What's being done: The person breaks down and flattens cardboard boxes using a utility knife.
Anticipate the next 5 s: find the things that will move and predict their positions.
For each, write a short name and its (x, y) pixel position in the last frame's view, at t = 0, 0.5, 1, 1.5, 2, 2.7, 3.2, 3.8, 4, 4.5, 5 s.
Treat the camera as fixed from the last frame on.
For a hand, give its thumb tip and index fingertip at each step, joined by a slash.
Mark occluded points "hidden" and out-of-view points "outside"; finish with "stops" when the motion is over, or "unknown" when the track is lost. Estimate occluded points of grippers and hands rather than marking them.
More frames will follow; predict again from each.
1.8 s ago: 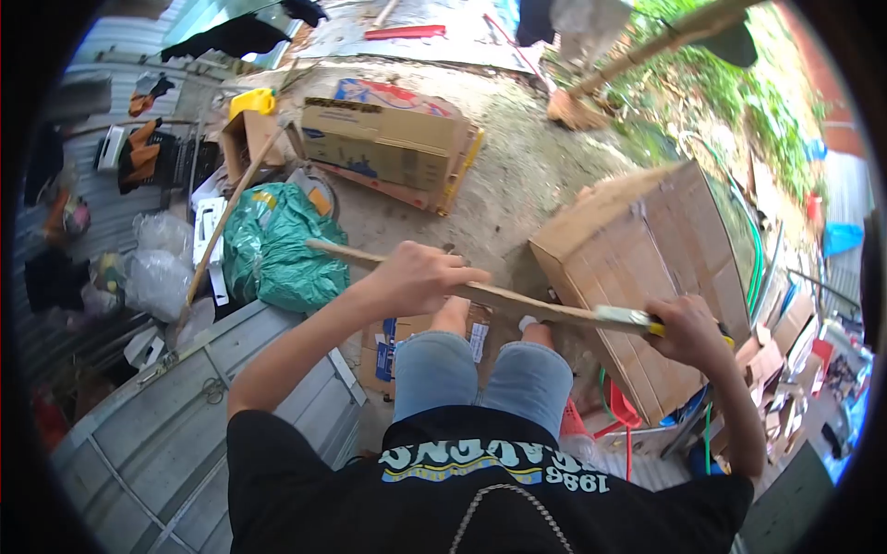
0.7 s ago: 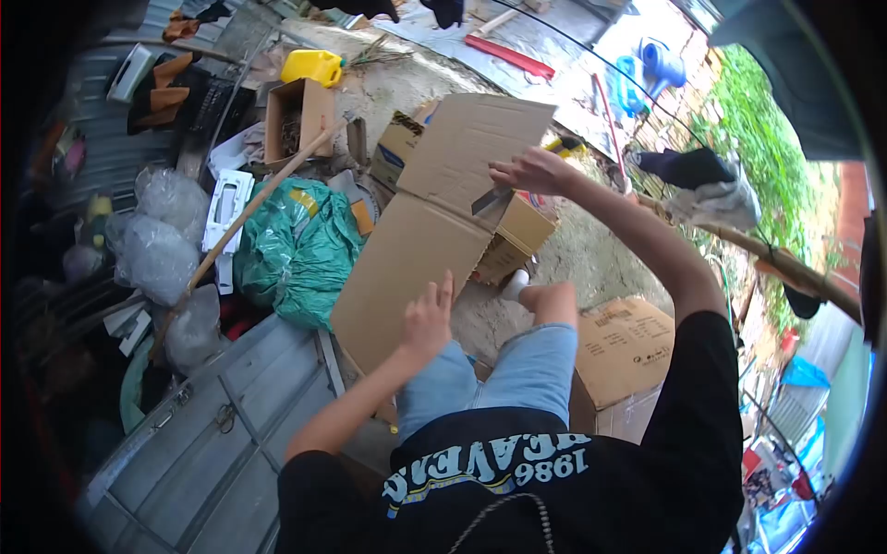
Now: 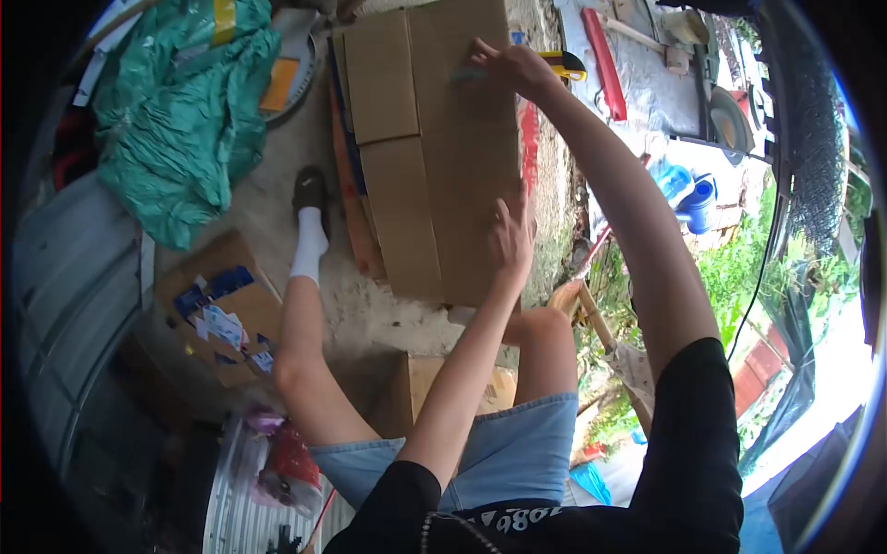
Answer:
yellow utility knife: (529, 65) (488, 115) (516, 151) (559, 146) (556, 148) (528, 154) (566, 154) (559, 152) (600, 174) (558, 153) (547, 150)
plain flattened cardboard sheet: (432, 145) (431, 149) (430, 148) (471, 146) (468, 153) (444, 155) (475, 154) (477, 128) (531, 157) (458, 163) (462, 147)
flattened yellowish box with blue print: (346, 125) (346, 125) (346, 125) (376, 120) (375, 130) (359, 144) (367, 138) (375, 82) (402, 112) (366, 155) (378, 87)
left hand: (520, 228)/(518, 186) (416, 192)/(352, 164) (394, 172)/(332, 145) (374, 159)/(324, 139) (372, 165)/(326, 136) (355, 175)/(317, 150) (359, 164)/(325, 139) (371, 162)/(334, 142) (370, 163)/(332, 137) (379, 164)/(331, 136) (392, 154)/(358, 129)
right hand: (494, 68)/(480, 61) (478, 137)/(465, 83) (496, 132)/(539, 118) (537, 132)/(557, 140) (535, 128)/(548, 142) (510, 133)/(534, 143) (544, 139)/(560, 154) (549, 130)/(549, 136) (593, 154)/(589, 160) (544, 126)/(541, 136) (537, 122)/(539, 137)

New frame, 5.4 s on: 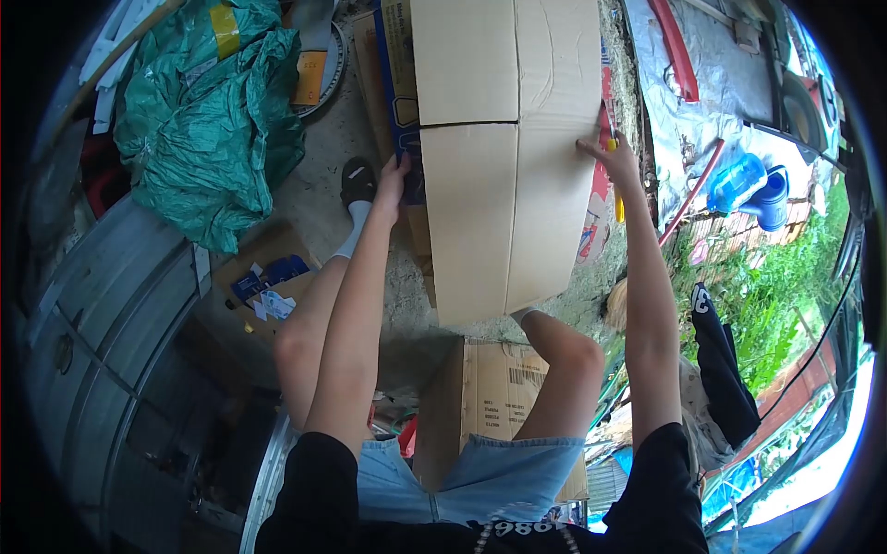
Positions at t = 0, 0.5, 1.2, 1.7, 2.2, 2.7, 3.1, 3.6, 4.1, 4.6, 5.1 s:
yellow utility knife: (613, 152) (575, 141) (557, 169) (662, 482) (587, 505) outside outside outside outside outside (183, 540)
plain flattened cardboard sheet: (513, 132) (496, 144) (490, 139) (499, 136) stops
flattened yellowish box with blue print: (402, 97) (362, 88) (362, 88) (362, 88) hidden hidden hidden hidden hidden hidden hidden
left hand: (409, 153)/(417, 151) (424, 150)/(383, 127) (426, 178)/(432, 103) (183, 322)/(178, 288) (109, 295)/(114, 250) unknown
right hand: (579, 145)/(613, 134) (553, 152)/(594, 117) (536, 184)/(567, 138) (662, 475)/(682, 472) (586, 503)/(594, 498) outside/(593, 547) outside/(532, 544) outside outside outside (203, 553)/(198, 532)

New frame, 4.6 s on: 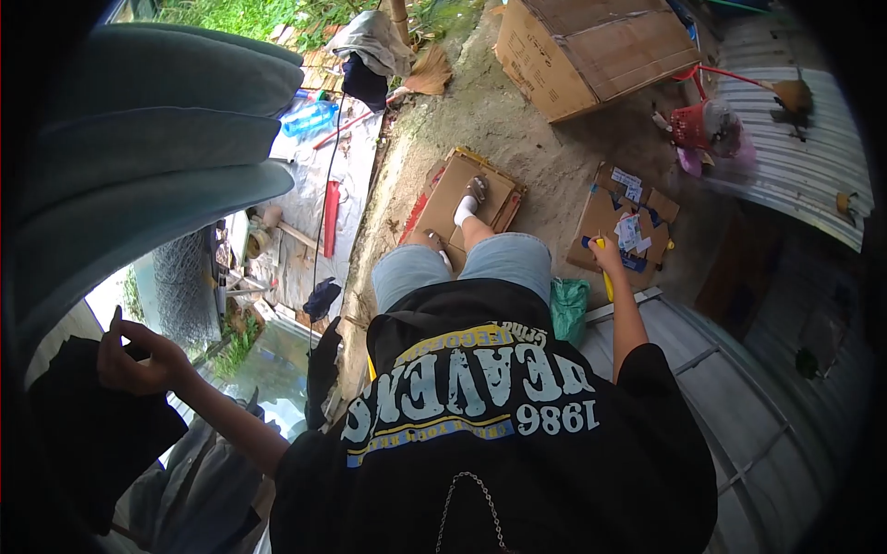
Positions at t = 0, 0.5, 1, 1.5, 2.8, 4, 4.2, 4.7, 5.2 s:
yellow utility knife: (603, 253) (555, 321) (552, 342) (553, 391) (514, 393) (492, 367) (515, 346) (520, 333) (523, 340)
left hand: (118, 320)/(114, 315) (133, 318)/(133, 311) unknown
right hand: (590, 241)/(592, 243) (546, 315)/(548, 313) (545, 335)/(546, 337) (544, 386)/(546, 386) (512, 385)/(515, 387) (490, 362)/(488, 363) (514, 338)/(515, 340) (523, 328)/(517, 329) (527, 332)/(522, 333)

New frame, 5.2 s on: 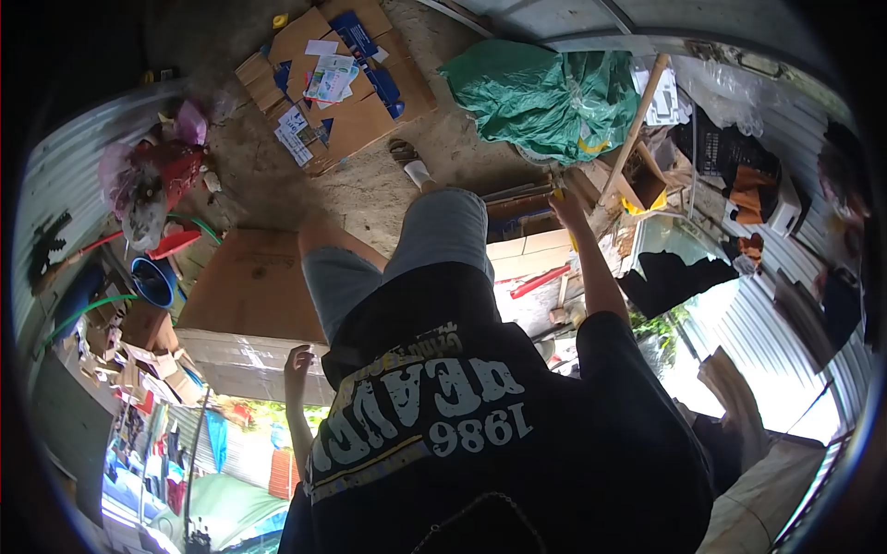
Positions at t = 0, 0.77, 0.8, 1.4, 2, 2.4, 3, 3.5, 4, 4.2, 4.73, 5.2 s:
yellow utility knife: (560, 197) (397, 128) (395, 119) (391, 74) (394, 78) (409, 99) (388, 214) (331, 207) (379, 157) (372, 158) (356, 156) (352, 167)
bundle of blue and brown cardboard with leaflets: (334, 80) (334, 80) (334, 80) (342, 84) (341, 91) (339, 100) (325, 154) (307, 123) (367, 106) (363, 102) (361, 114) (360, 117)
left hand: (308, 357)/(308, 347) (232, 161)/(235, 164) (241, 155)/(244, 158) (307, 106)/(302, 113) (313, 114)/(302, 108) (299, 127)/(281, 112) (265, 151)/(254, 107) (257, 88)/(272, 56) (344, 77)/(348, 53) (343, 74)/(350, 49) (350, 77)/(351, 81) (341, 119)/(378, 119)
right hand: (548, 199)/(553, 201) (387, 125)/(394, 126) (386, 117)/(393, 118) (376, 75)/(391, 72) (377, 81)/(392, 77) (390, 100)/(408, 98) (372, 205)/(391, 213) (320, 183)/(336, 200) (374, 146)/(382, 163) (370, 146)/(378, 164) (351, 152)/(359, 157) (350, 164)/(359, 165)

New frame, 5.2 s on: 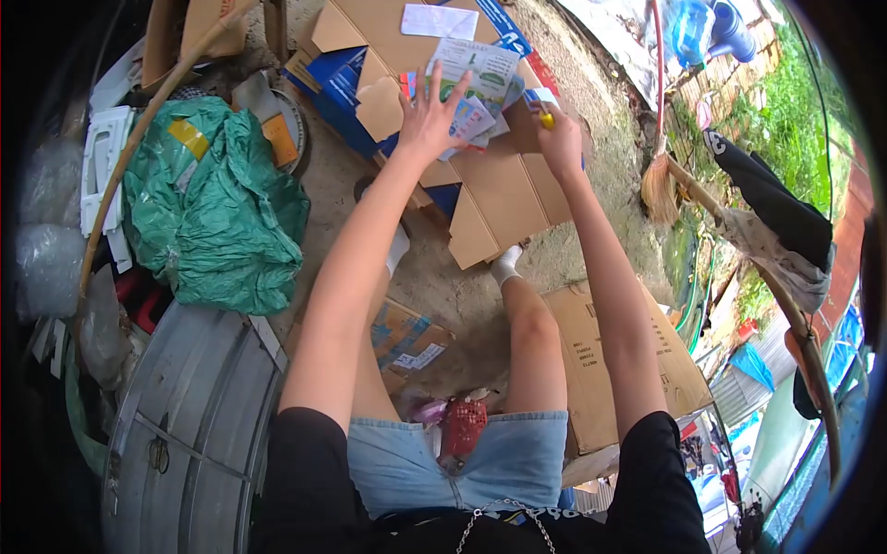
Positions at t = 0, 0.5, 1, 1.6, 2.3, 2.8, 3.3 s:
yellow utility knife: (545, 118) (559, 239) (603, 229) (493, 154) (556, 192) (531, 260) (341, 287)
bundle of blue and brown cardboard with leaflets: (457, 104) (460, 111) (468, 116) (463, 117) (448, 122) outside outside
left hand: (462, 135)/(458, 70) (480, 153)/(506, 105) (476, 113)/(465, 66) (449, 129)/(446, 113) (458, 254)/(450, 241) (459, 375)/(456, 371) (453, 390)/(460, 384)
right hand: (540, 120)/(543, 107) (553, 217)/(557, 224) (595, 212)/(591, 214) (489, 160)/(489, 139) (538, 197)/(542, 186) (531, 269)/(529, 258) (342, 300)/(339, 285)

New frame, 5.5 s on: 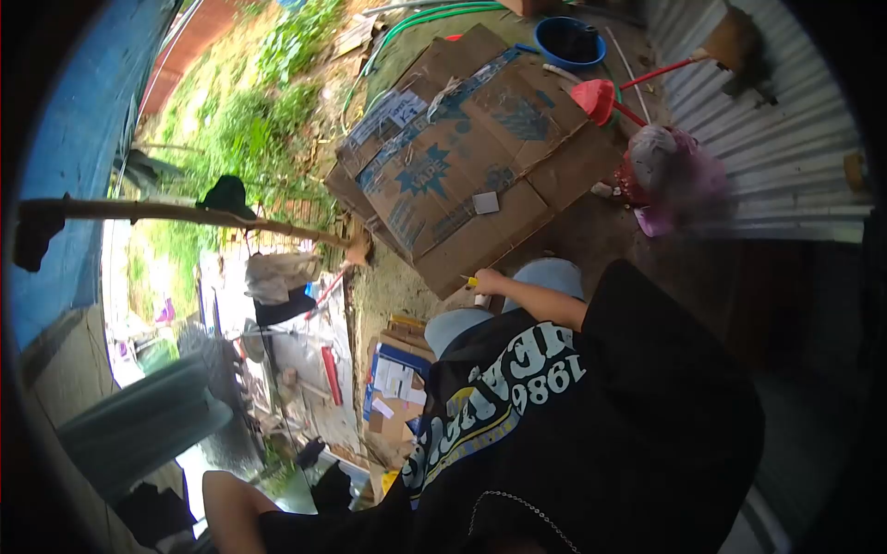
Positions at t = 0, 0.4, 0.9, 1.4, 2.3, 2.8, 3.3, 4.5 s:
yellow utility knife: hidden (519, 195) (460, 95) (459, 114) (524, 193) (654, 264) (681, 374) (544, 212)
brown box with light blue tape and labels: (471, 166) (467, 150) (457, 136) (458, 143) (473, 158) (484, 160) (499, 154) (407, 202)

